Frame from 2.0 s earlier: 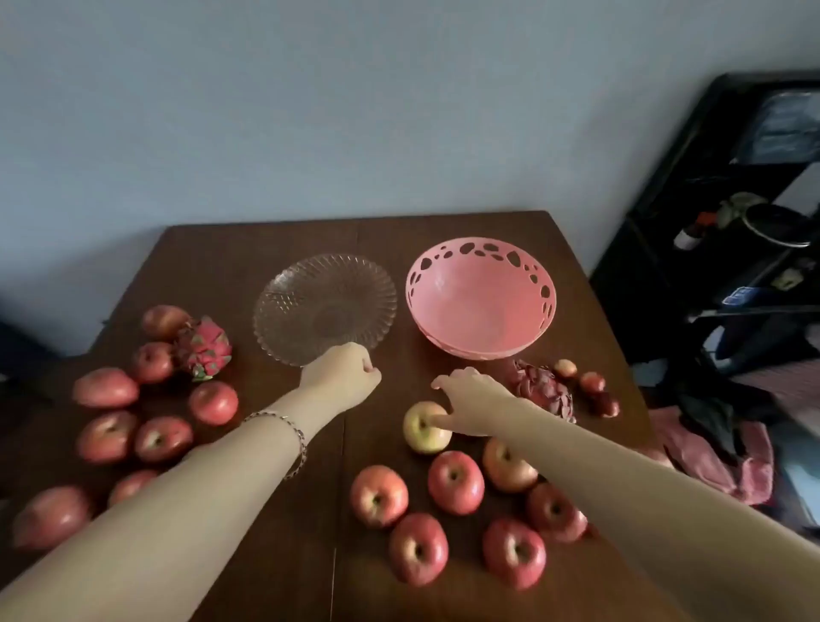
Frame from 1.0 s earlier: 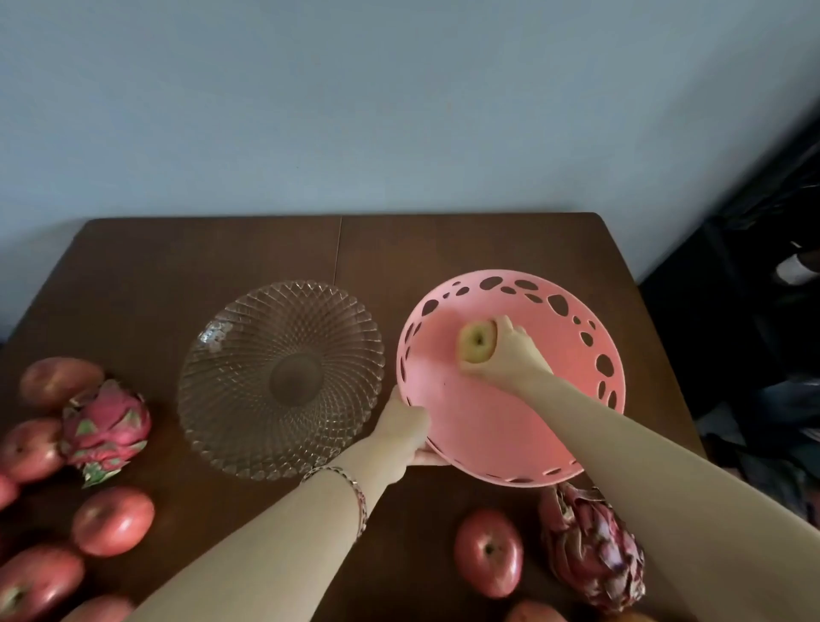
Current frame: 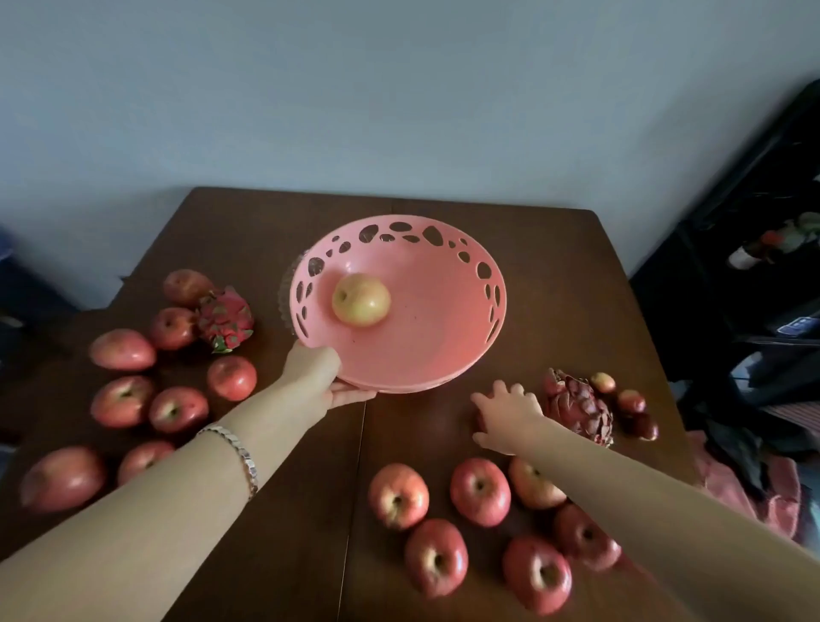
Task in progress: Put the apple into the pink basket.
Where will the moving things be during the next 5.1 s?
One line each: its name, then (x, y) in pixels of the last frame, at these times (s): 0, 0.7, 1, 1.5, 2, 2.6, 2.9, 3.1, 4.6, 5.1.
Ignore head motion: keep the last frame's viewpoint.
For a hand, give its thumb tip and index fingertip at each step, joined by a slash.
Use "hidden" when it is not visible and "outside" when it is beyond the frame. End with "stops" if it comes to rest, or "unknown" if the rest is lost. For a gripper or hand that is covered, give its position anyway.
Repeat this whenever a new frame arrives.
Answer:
pink perforated basket: (398, 303) (365, 371) (330, 378) (295, 375) (276, 382) (336, 443) (340, 441) (332, 444) stops
yellow-green apple: (361, 299) (361, 299) (361, 299) (361, 299) (361, 299) (361, 299) (361, 299) (361, 299) (316, 413) (313, 412)
small red apple: (487, 417) (425, 344) (376, 370) (366, 413) stops
orange-red apple: (398, 496) (398, 496) (398, 496) (398, 496) (395, 494) (471, 405) (417, 422) (369, 445) (329, 475) (319, 476)
left hand: (340, 366)/(347, 338) (288, 418)/(309, 400) (247, 432)/(263, 407) (227, 451)/(240, 403) (215, 462)/(220, 417) (281, 545)/(268, 485) (301, 542)/(279, 496) (273, 471)/(244, 429) (322, 447)/(327, 405) (334, 470)/(323, 408)
right hand: (475, 435)/(476, 395) (409, 383)/(414, 310) (363, 402)/(378, 351) (339, 337)/(354, 305) (374, 529)/(382, 453) (448, 442)/(468, 371) (397, 460)/(415, 389) (347, 485)/(367, 409) (299, 479)/(337, 457) (437, 518)/(452, 515)

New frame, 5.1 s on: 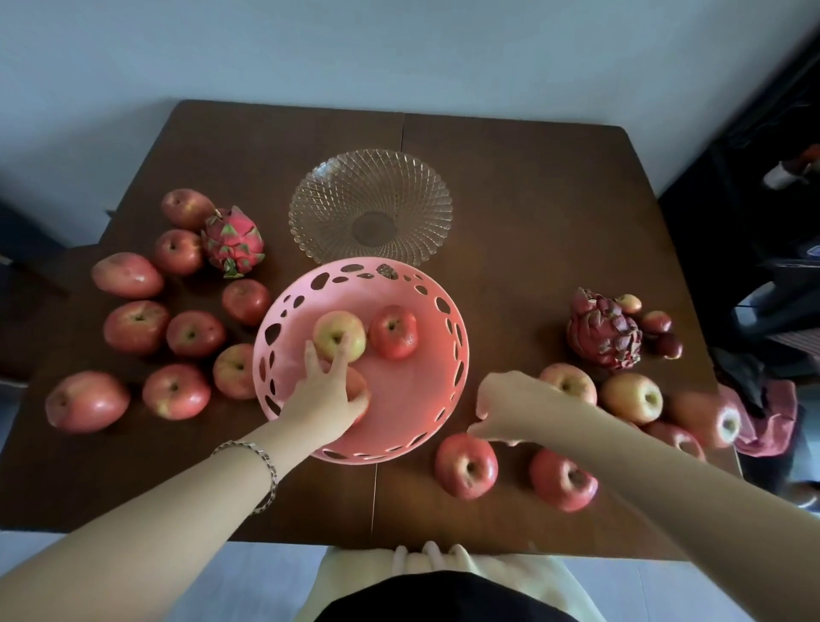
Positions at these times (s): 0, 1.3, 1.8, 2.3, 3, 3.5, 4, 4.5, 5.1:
orange-red apple: (347, 395) (333, 381) (379, 417) stops
red apple: (465, 466) (380, 389) (435, 412) stops
pinkish-red apple: (507, 405) (507, 405) (507, 405) (505, 377) (328, 360) (351, 359) (346, 365) (342, 364) (351, 378)
orange-yellow apple: (568, 385) (568, 385) (568, 385) (568, 385) (568, 385) (568, 385) (559, 378) (372, 316) (377, 317)
left hand: (363, 389)/(347, 329) (355, 403)/(347, 332) (320, 352)/(296, 300) (291, 322)/(283, 291) (316, 324)/(324, 321) (382, 380)/(366, 327) (366, 387)/(363, 340) (370, 390)/(342, 304) (375, 338)/(352, 292)
right hand: (472, 427)/(486, 425) (385, 415)/(377, 367) (482, 369)/(473, 327) (490, 408)/(486, 338) (308, 392)/(330, 330) (518, 340)/(506, 300) (541, 408)/(539, 345) (372, 353)/(364, 282) (369, 347)/(368, 286)

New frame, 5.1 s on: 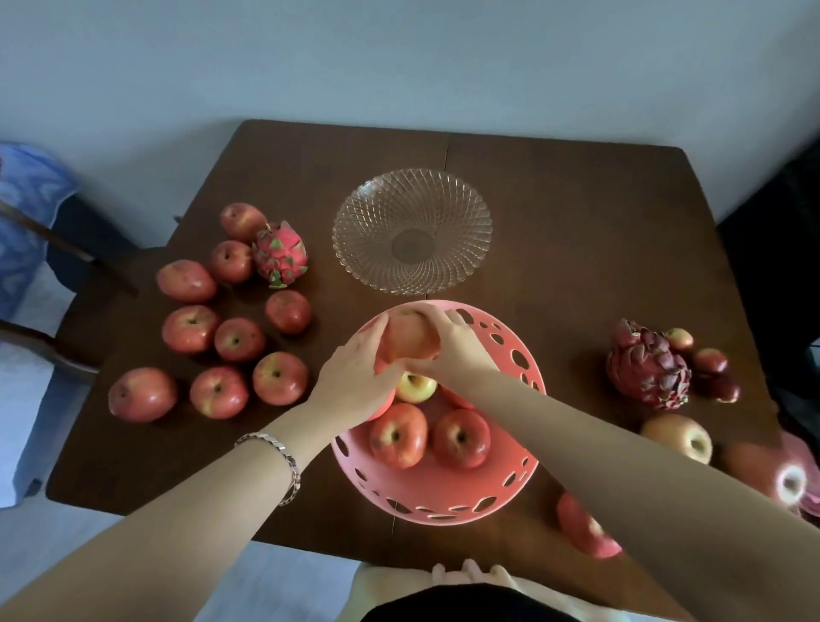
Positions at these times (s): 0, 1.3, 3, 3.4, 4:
orange-yellow apple: (409, 339) (427, 329) (443, 334) (426, 342) (397, 335)
large red apple: (587, 527) (571, 417) hidden hidden (402, 444)
left hand: (406, 358)/(386, 311) (379, 450)/(418, 352) unknown
right hand: (399, 366)/(402, 306) (553, 461)/(545, 369) (433, 325)/(459, 307) (413, 353)/(423, 322) (390, 357)/(394, 326)

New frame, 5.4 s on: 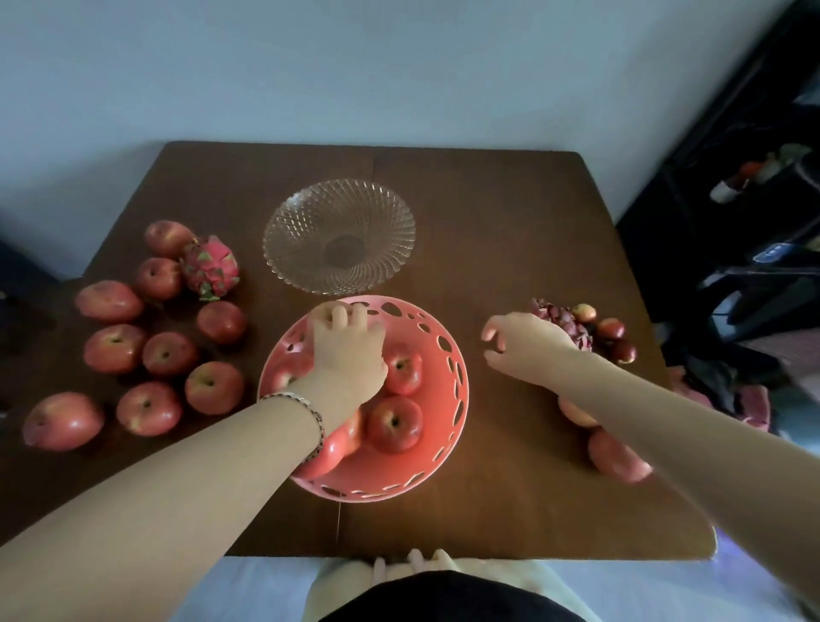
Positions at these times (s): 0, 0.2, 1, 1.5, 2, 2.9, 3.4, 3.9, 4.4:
yellow blushed apple: (578, 410) (549, 395) (422, 329) (385, 323) (382, 328) (395, 327) stops
dark red apple: (620, 455) (620, 455) hidden hidden hidden (585, 431) (425, 356) (443, 382) (443, 383)
left hand: (380, 352)/(376, 321) (380, 355)/(374, 319) (345, 363)/(355, 327) (351, 354)/(350, 311) (351, 361)/(349, 320) (388, 348)/(405, 308) (391, 342)/(401, 300) (447, 398)/(443, 344) (442, 373)/(433, 351)
right hand: (484, 348)/(481, 333) (573, 442)/(551, 394) (428, 323)/(409, 307) (374, 351)/(382, 300) (370, 348)/(383, 308) (580, 467)/(566, 395) (418, 382)/(421, 332) (542, 383)/(549, 330) (647, 430)/(638, 396)

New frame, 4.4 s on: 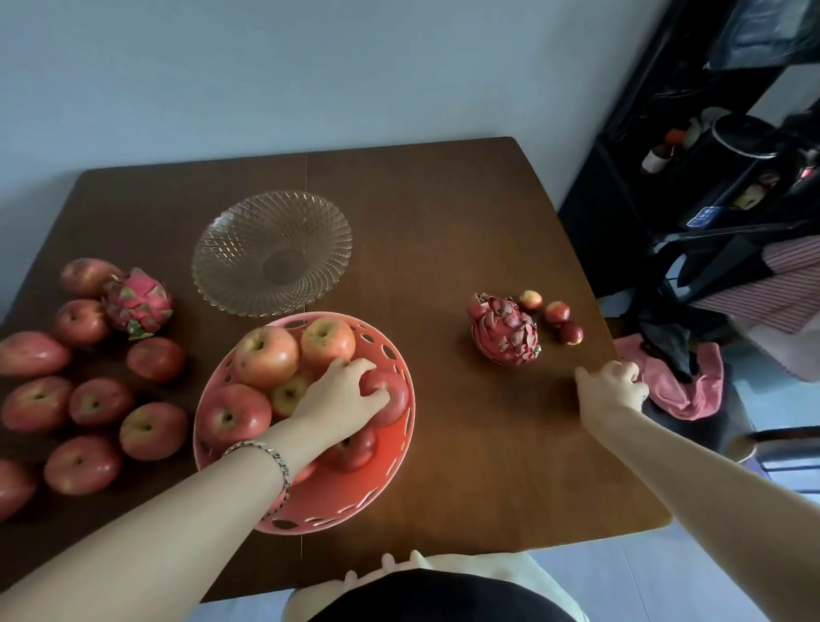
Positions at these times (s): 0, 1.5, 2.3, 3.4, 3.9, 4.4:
dark red apple: (383, 396) (376, 397) hidden (367, 378) (373, 373) (382, 374)
large pale pink apple: (610, 391) (361, 456) (357, 458) (357, 458) (370, 446) (383, 435)
dark red dragon fruit: (504, 330) (492, 322) (277, 359) (292, 403) (281, 392) (281, 392)
left hand: (384, 385)/(376, 362) (377, 447)/(350, 429) (278, 326)/(278, 303) (288, 413)/(319, 362) unknown
right hand: (597, 409)/(587, 376) (472, 354)/(494, 289) (265, 409)/(280, 310) (379, 405)/(347, 343) (376, 404)/(362, 340) (435, 339)/(410, 298)

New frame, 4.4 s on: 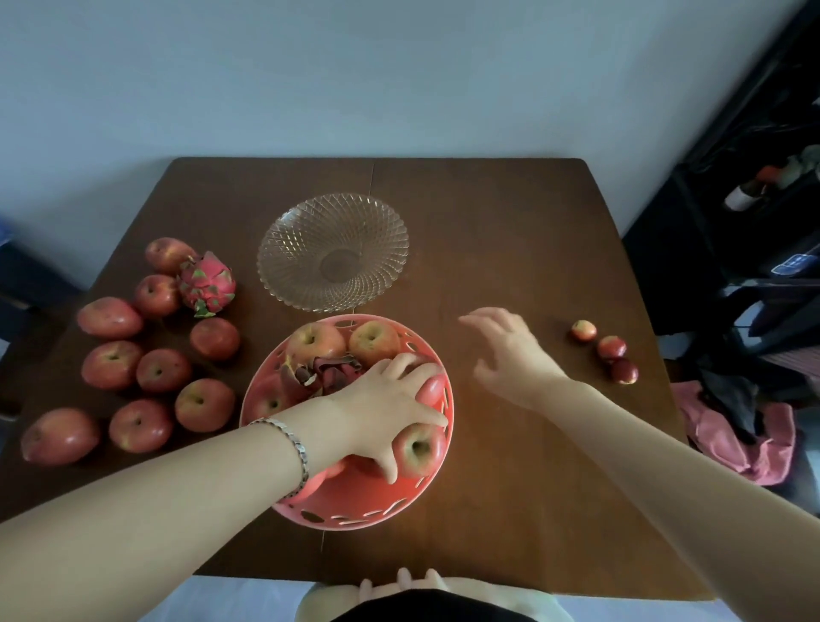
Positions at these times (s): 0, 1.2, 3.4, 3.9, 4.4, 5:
pink perforated basket: (346, 422) (346, 422) (351, 421) (408, 386) (497, 248) (483, 223)
three small plums: (609, 350) (453, 338) (492, 284) stops
left hand: (398, 480)/(450, 422) (463, 335)/(457, 313) unknown
right hand: (481, 359)/(461, 314) (431, 354)/(436, 323) (448, 398)/(441, 414) (502, 355)/(497, 372) (576, 241)/(567, 250) (532, 214)/(510, 207)

